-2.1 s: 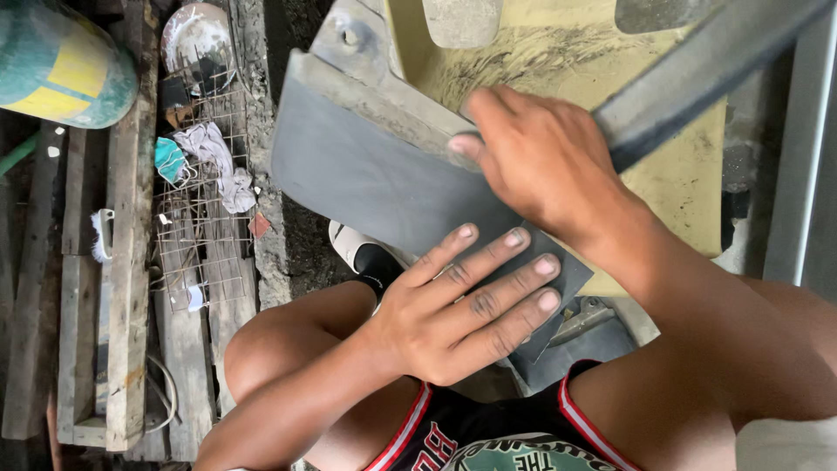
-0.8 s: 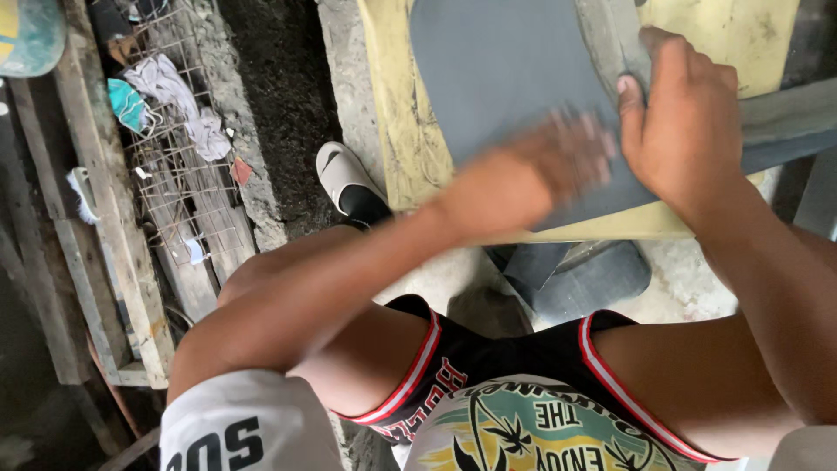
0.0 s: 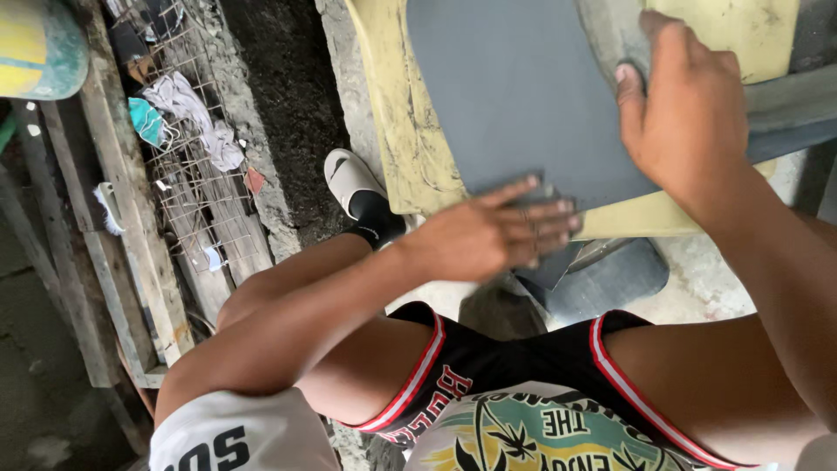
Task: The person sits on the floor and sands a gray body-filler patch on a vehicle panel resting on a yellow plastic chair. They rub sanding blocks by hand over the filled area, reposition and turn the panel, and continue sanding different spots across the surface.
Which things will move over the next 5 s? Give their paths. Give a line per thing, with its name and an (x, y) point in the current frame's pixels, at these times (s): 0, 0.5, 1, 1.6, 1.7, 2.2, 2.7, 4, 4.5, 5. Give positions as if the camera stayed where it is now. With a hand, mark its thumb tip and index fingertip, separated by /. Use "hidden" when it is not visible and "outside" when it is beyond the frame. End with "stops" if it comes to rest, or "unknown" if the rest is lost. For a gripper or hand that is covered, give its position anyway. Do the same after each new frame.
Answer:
gray vehicle mud flap panel: (556, 92) (579, 98) (551, 147) (545, 150) (544, 149) (548, 144) (549, 116) (599, 105) (596, 99) (582, 79)
folded dark sandpaper piece: (543, 216) outside (438, 23) (455, 42) (443, 38) (445, 70) (527, 207) (549, 42) (556, 42) outside
left hand: (523, 260)/(560, 239) (561, 31)/outside (454, 66)/(470, 46) (463, 87)/(486, 34) (455, 83)/(474, 26) (451, 122)/(473, 79) (504, 238)/(547, 219) (555, 92)/(582, 44) (538, 94)/(578, 62) outside
right hand: (624, 75)/(650, 32) (639, 52)/(649, 26) (606, 92)/(604, 76) (601, 93)/(608, 76) (599, 92)/(609, 77) (596, 89)/(607, 72) (638, 66)/(648, 58) (645, 45)/(676, 15) (649, 41)/(672, 16) (643, 44)/(672, 16)

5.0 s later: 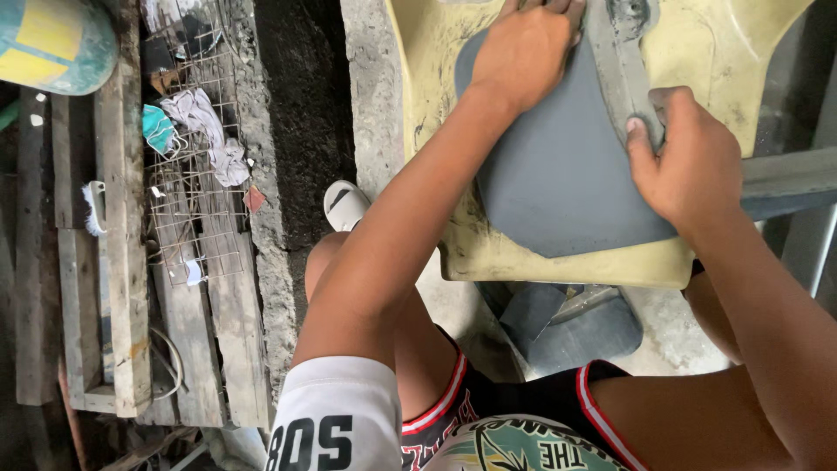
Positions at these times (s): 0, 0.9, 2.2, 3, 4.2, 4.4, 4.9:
folded dark sandpaper piece: (556, 13) (617, 208) (554, 74) (488, 70) (635, 247) (615, 233) (559, 65)
left hand: (569, 36)/(564, 21) (594, 258)/(630, 235) (552, 130)/(579, 90) (491, 121)/(518, 72) (604, 282)/(640, 269) (596, 276)/(625, 266) (566, 119)/(590, 84)
right hand: (635, 125)/(659, 107) (648, 111)/(654, 108) (639, 112)/(658, 109) (644, 116)/(670, 114) (681, 89)/(663, 97) (679, 96)/(663, 97) (677, 95)/(664, 102)

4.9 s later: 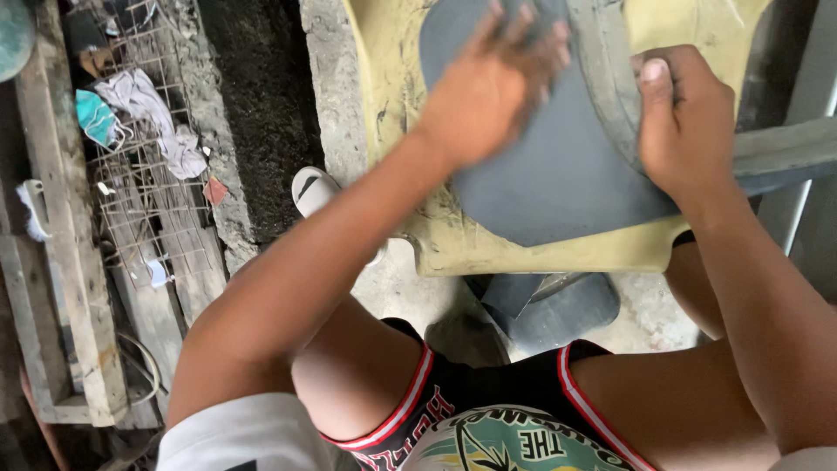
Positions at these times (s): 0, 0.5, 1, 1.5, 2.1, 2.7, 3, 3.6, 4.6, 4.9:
gray vehicle mud flap panel: (569, 137) (559, 132) (549, 125) (549, 137) (542, 171) (545, 170) (529, 158) (531, 160) (530, 144) (534, 150)
folded dark sandpaper piece: (534, 37) (485, 72) (427, 73) (416, 43) (464, 49) (478, 32) (606, 231) (589, 251) (588, 243) (531, 249)
left hand: (543, 96)/(567, 57) (480, 124)/(504, 90) (440, 118)/(450, 84) (425, 94)/(437, 44) (475, 108)/(490, 61) (484, 82)/(501, 43) (571, 271)/(610, 248) (549, 291)/(588, 273) (550, 286)/(578, 275) (497, 283)/(525, 278)
right hand: (658, 67)/(644, 74) (647, 64)/(638, 70) (641, 60)/(643, 79) (594, 107)/(619, 51) (581, 128)/(586, 80) (601, 102)/(591, 84) (607, 92)/(591, 80) (595, 101)/(595, 81) (603, 107)/(618, 113) (611, 106)/(614, 92)

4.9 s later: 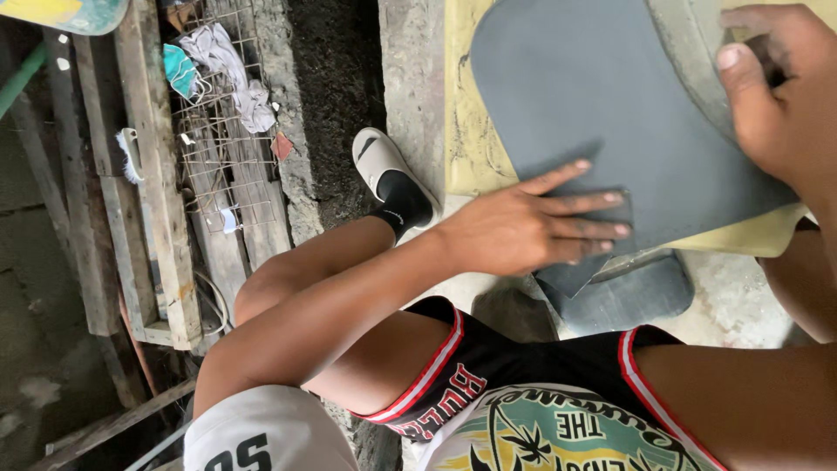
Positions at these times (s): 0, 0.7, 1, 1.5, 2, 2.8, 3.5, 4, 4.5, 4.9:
gray vehicle mud flap panel: (621, 111) (636, 123) (637, 123) (638, 123) (645, 94) (634, 134) (642, 138) (645, 122) (654, 124) (654, 126)
folded dark sandpaper piece: (604, 220) outside outside (503, 74) (577, 120) (603, 10) (558, 32) (545, 61) outside (563, 54)
left hand: (562, 253)/(594, 251) (561, 16)/outside outside (503, 119)/(518, 87) (547, 131)/(559, 126) (552, 270)/(573, 189) (563, 267)/(587, 213) (564, 266)/(590, 212) (573, 260)/(597, 198) (569, 256)/(596, 195)
right hand: (727, 59)/(733, 42) (690, 82)/(722, 29) (692, 79)/(720, 30) (691, 83)/(722, 34) (665, 143)/(643, 127) (624, 34)/(577, 7) (572, 47)/(524, 40) (572, 58)/(526, 52) (621, 37)/(563, 28) (600, 40)/(551, 32)

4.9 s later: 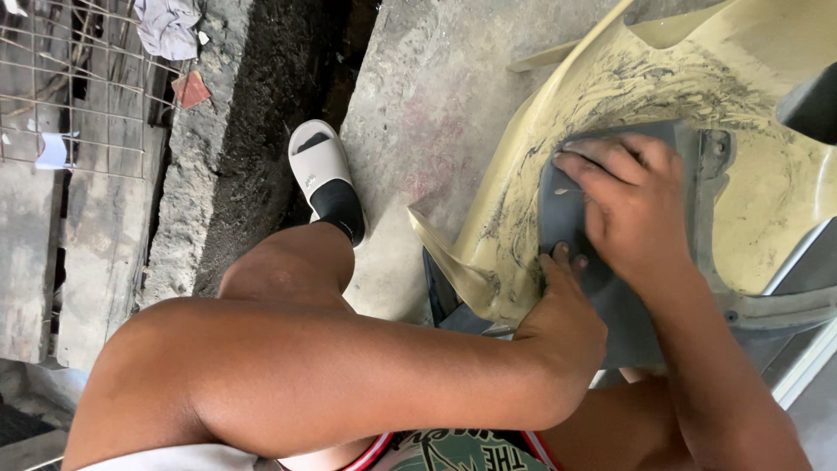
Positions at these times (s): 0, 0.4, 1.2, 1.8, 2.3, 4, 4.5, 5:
folded dark sandpaper piece: (582, 170) (595, 162) (673, 167) (602, 169) (646, 150) hidden (659, 143) (570, 224)
left hand: (537, 345)/(567, 296) (538, 346)/(565, 295) (534, 354)/(561, 306) (540, 355)/(561, 314) (544, 351)/(564, 309) (529, 355)/(553, 317) stops
right hand: (614, 175)/(583, 149) (612, 176)/(576, 143) (650, 178)/(657, 160) (613, 197)/(592, 152) (626, 182)/(604, 139) unknown

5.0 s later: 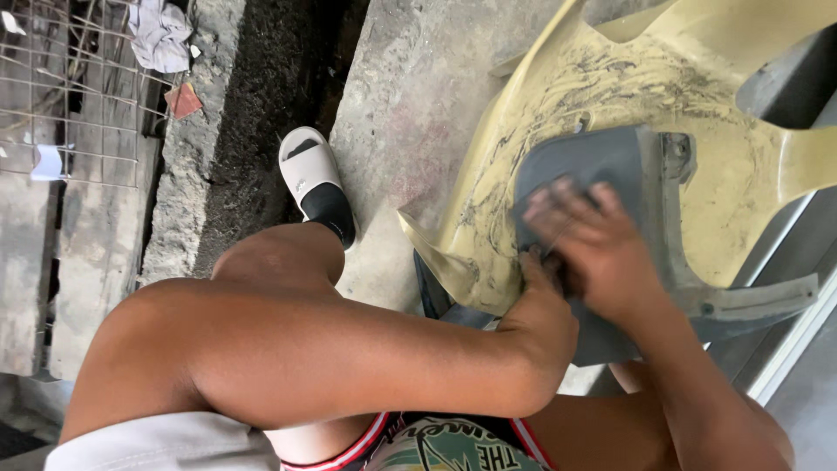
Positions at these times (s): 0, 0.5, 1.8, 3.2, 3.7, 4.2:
gray vehicle mud flap panel: (625, 242) (599, 257) (607, 252) (597, 243) (619, 244) (638, 235)
folded dark sandpaper piece: (549, 216) (599, 209) (604, 232) (622, 224) (563, 293) (591, 241)
left hand: (520, 343)/(539, 302) (527, 372)/(556, 342) (540, 174)/(574, 146) (561, 135)/(564, 129) (576, 175)/(590, 161) (592, 155)/(597, 148)
right hand: (599, 228)/(558, 197) (604, 242)/(562, 216) (591, 265)/(614, 219) (562, 286)/(574, 220) (550, 349)/(566, 289) (542, 297)/(577, 235)

